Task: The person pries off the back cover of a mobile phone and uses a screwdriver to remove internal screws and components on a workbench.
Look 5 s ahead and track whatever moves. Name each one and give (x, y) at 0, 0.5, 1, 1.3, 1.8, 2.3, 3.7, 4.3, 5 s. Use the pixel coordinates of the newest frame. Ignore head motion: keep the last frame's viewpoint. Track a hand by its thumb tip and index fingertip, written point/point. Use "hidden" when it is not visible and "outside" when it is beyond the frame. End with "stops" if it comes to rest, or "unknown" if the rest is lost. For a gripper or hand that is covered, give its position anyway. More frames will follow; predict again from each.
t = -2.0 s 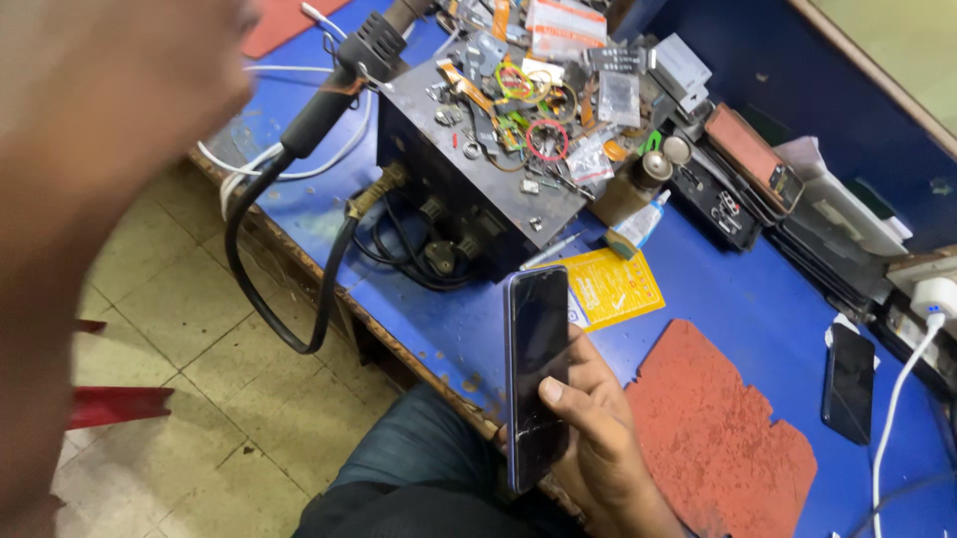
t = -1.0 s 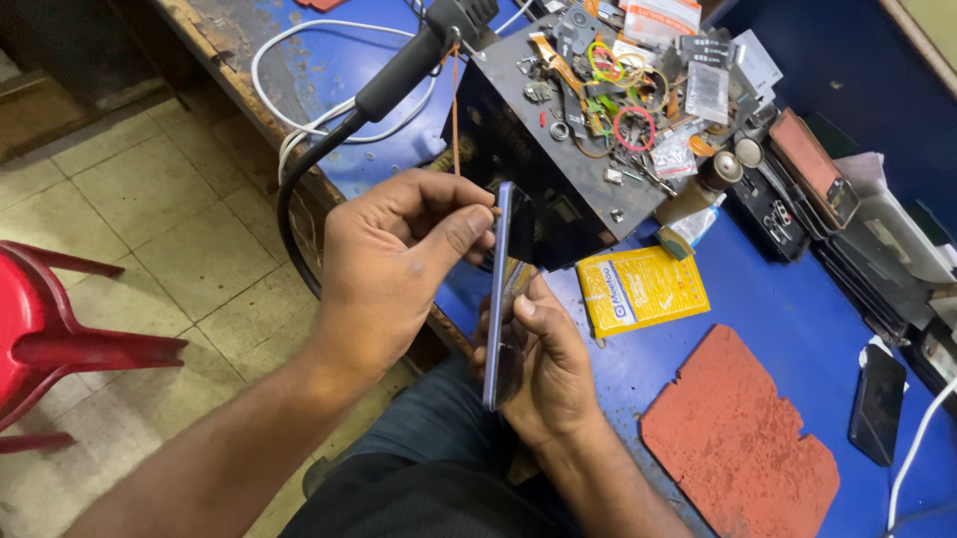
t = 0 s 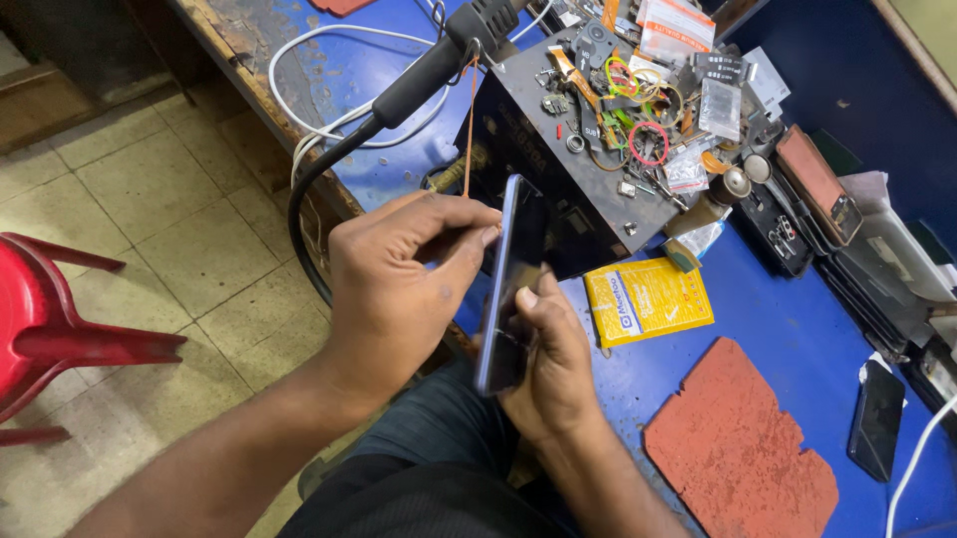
purple smartphone with cracked screen: (513, 284) (509, 280) (633, 381) (776, 472) (889, 526) (857, 529) (797, 393) (802, 393) (826, 396)
white SIM card tray: hidden hidden hidden hidden (892, 468) (846, 460) hidden hidden hidden
left hand: (490, 229)/(489, 212) (474, 234)/(477, 222) (603, 338)/(620, 311) (796, 429)/(807, 423) (871, 463)/(865, 468) (818, 440)/(823, 442) (828, 380)/(799, 333) (834, 385)/(809, 335) (859, 418)/(845, 358)
right hand: (524, 291)/(512, 259) (507, 299)/(521, 253) (613, 409)/(657, 360) (754, 486)/(815, 469) (877, 534)/(906, 513) (864, 536)/(866, 507) (821, 482)/(862, 439) (815, 483)/(849, 445) (826, 462)/(877, 432)

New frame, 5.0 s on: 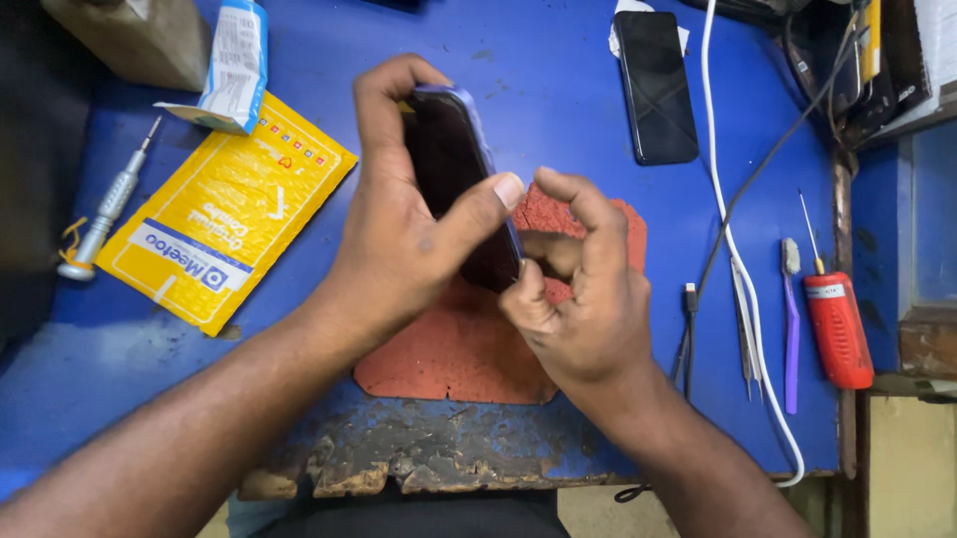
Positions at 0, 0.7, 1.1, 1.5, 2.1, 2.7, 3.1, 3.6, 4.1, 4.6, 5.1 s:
purple smartphone with cracked screen: (456, 179) (486, 204) (488, 193) (465, 194) (560, 292) (577, 292) (537, 312) (488, 329) (481, 315) (526, 328) (557, 348)
left hand: (507, 187)/(431, 93) (534, 237)/(479, 121) (543, 251)/(483, 136) (514, 215)/(423, 91) (529, 260)/(568, 233) (529, 272)/(560, 242) (480, 316)/(499, 294) (448, 333)/(440, 316) (406, 294)/(433, 264) (401, 312)/(446, 274) (425, 345)/(452, 326)
right hand: (526, 263)/(563, 176) (524, 211)/(579, 120) (527, 189)/(585, 94) (576, 200)/(615, 96) (600, 278)/(628, 231) (509, 295)/(609, 236) (480, 323)/(568, 252) (436, 354)/(482, 236) (500, 339)/(521, 282) (572, 326)/(607, 282) (585, 345)/(627, 311)

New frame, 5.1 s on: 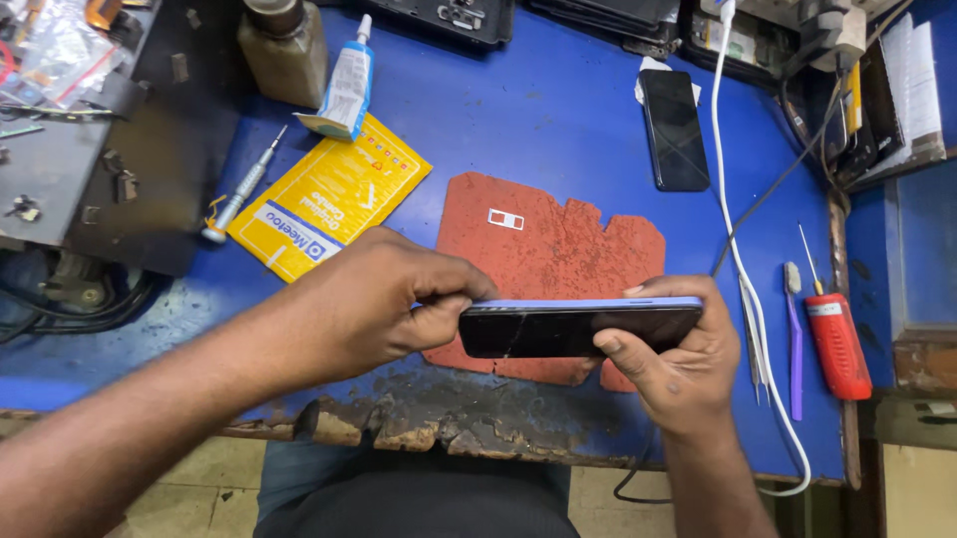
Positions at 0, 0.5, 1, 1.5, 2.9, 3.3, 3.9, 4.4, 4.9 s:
purple smartphone with cracked screen: (576, 327) (562, 329) (594, 327) (627, 264) (484, 263) (477, 266) (470, 292) (476, 306) (490, 290)
purple phone back cover: hidden hidden hidden hidden (490, 249) (480, 249) (491, 279) (496, 284) (497, 275)
left hand: (465, 314)/(487, 302) (520, 329)/(485, 315) (567, 317)/(512, 311) (576, 318)/(599, 178) (516, 296)/(418, 173) (495, 285)/(424, 167) (503, 335)/(442, 165) (517, 365)/(456, 177) (529, 365)/(463, 181)
right hand: (601, 333)/(638, 302) (562, 343)/(579, 278) (558, 348)/(564, 250) (588, 268)/(643, 178) (556, 333)/(591, 312) (541, 339)/(578, 317) (554, 357)/(573, 297) (490, 397)/(503, 292) (515, 389)/(515, 294)

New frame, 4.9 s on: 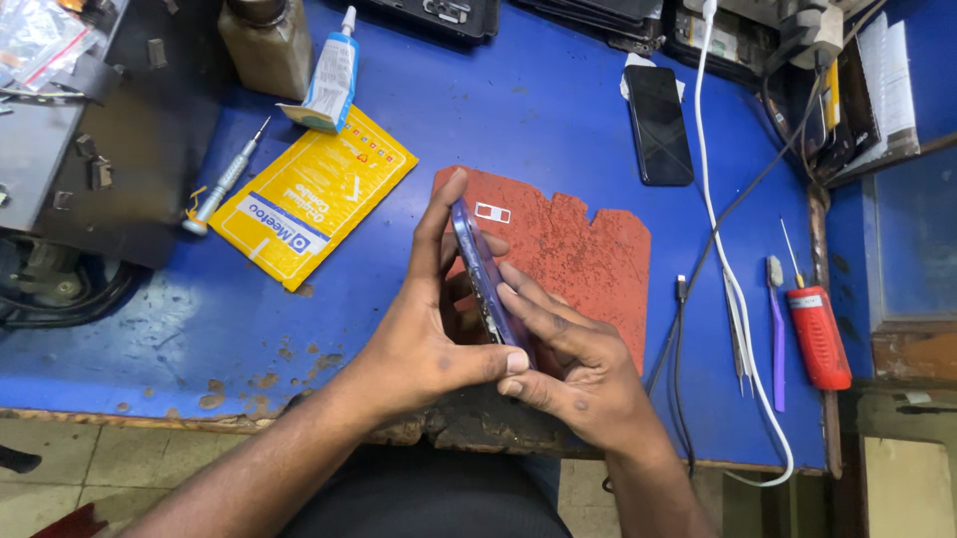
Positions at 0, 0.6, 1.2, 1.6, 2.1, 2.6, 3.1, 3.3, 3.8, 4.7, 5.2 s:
purple smartphone with cracked screen: (480, 291) (482, 303) (511, 290) (524, 286) (530, 289) (535, 289) (542, 301) (542, 303) (487, 292) (495, 340) (505, 273)
purple phone back cover: (487, 276) (494, 291) (539, 261) (549, 258) (557, 267) (568, 284) (557, 274) (554, 267) (501, 273) (498, 334) (504, 270)
left hand: (520, 366)/(452, 183) (519, 373)/(466, 188) (529, 355)/(520, 198) (553, 334)/(533, 203) (531, 334)/(547, 219) (512, 318)/(582, 256) (517, 318)/(593, 275) (519, 324)/(582, 268) (525, 344)/(429, 168) (496, 397)/(430, 223) (454, 298)/(444, 227)
right hand: (505, 390)/(505, 296) (508, 387)/(505, 297) (574, 310)/(601, 228) (571, 291)/(637, 226) (579, 304)/(625, 308) (602, 321)/(647, 319) (605, 314)/(650, 313) (601, 310)/(640, 299) (518, 366)/(539, 273) (527, 420)/(537, 343) (545, 331)/(534, 267)

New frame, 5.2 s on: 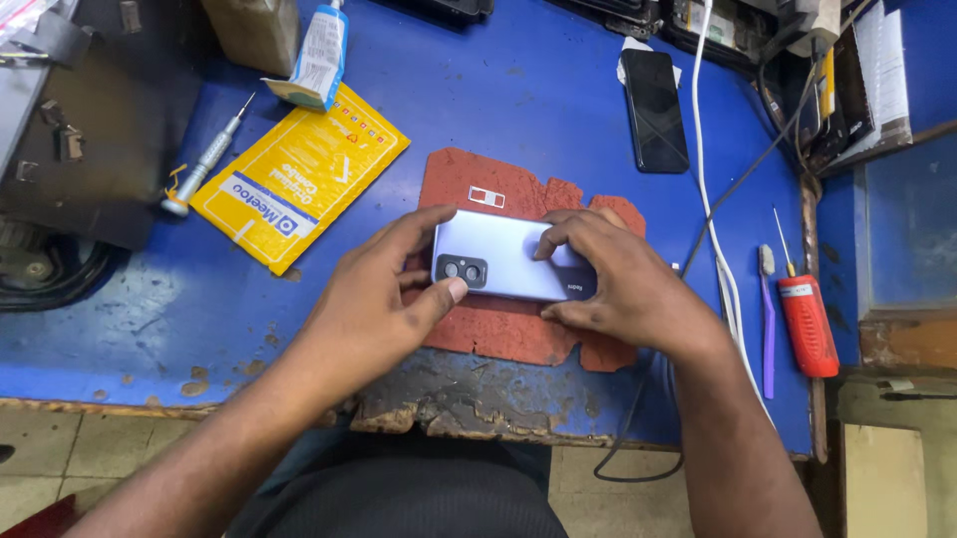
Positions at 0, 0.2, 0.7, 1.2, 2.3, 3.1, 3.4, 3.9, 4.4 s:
purple smartphone with cracked screen: (511, 259) (505, 259) (517, 233) (517, 233) (517, 233) (517, 233) (517, 233) (517, 233) (517, 221)
purple phone back cover: (511, 256) (506, 258) (500, 280) (505, 310) (504, 309) (513, 308) stops
silver precision screwdriver: (208, 157) (208, 157) (208, 157) (208, 157) (208, 157) (460, 179) (570, 189) (576, 226) (553, 242)
left hand: (459, 284)/(450, 208) (447, 278)/(440, 202) (429, 278)/(448, 235) (418, 295)/(441, 269) (416, 274)/(436, 239) (299, 60)/(286, 39) (527, 107)/(519, 110) (490, 164)/(479, 157) (488, 170)/(480, 164)
right hand: (550, 320)/(542, 253) (542, 324)/(535, 260) (555, 298)/(557, 281) (541, 346)/(553, 320) (544, 358)/(558, 318) (598, 272)/(614, 264) (567, 233)/(604, 197) (578, 239)/(613, 198) (547, 256)/(560, 222)

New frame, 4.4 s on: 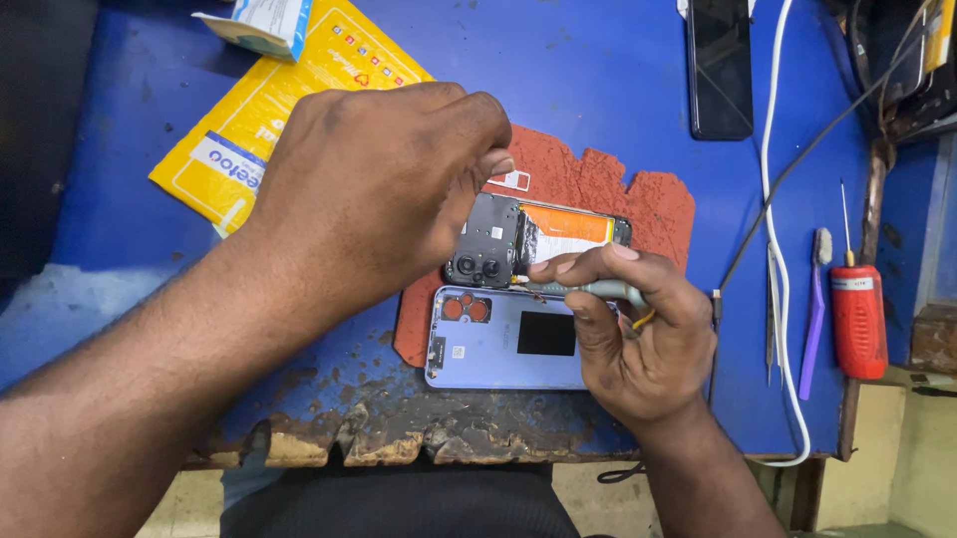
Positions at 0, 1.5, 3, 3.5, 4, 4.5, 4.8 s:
purple smartphone with cracked screen: (532, 247) (509, 248) (513, 237) (516, 231) (508, 224) (496, 234) (496, 233)
silver precision screwdriver: (586, 288) (534, 266) (589, 254) (550, 267) (550, 269) (518, 264) (509, 269)
left hand: (494, 161)/(482, 150) (457, 195)/(473, 180) (450, 232)/(471, 215) (456, 178)/(473, 181) (459, 186)/(473, 189) (463, 192)/(477, 187) (463, 203)/(473, 198)
right hand: (571, 300)/(599, 256) (561, 292)/(555, 259) (586, 248)/(630, 193) (526, 278)/(567, 227) (539, 250)/(538, 228) (528, 281)/(529, 235) (528, 279)/(521, 241)

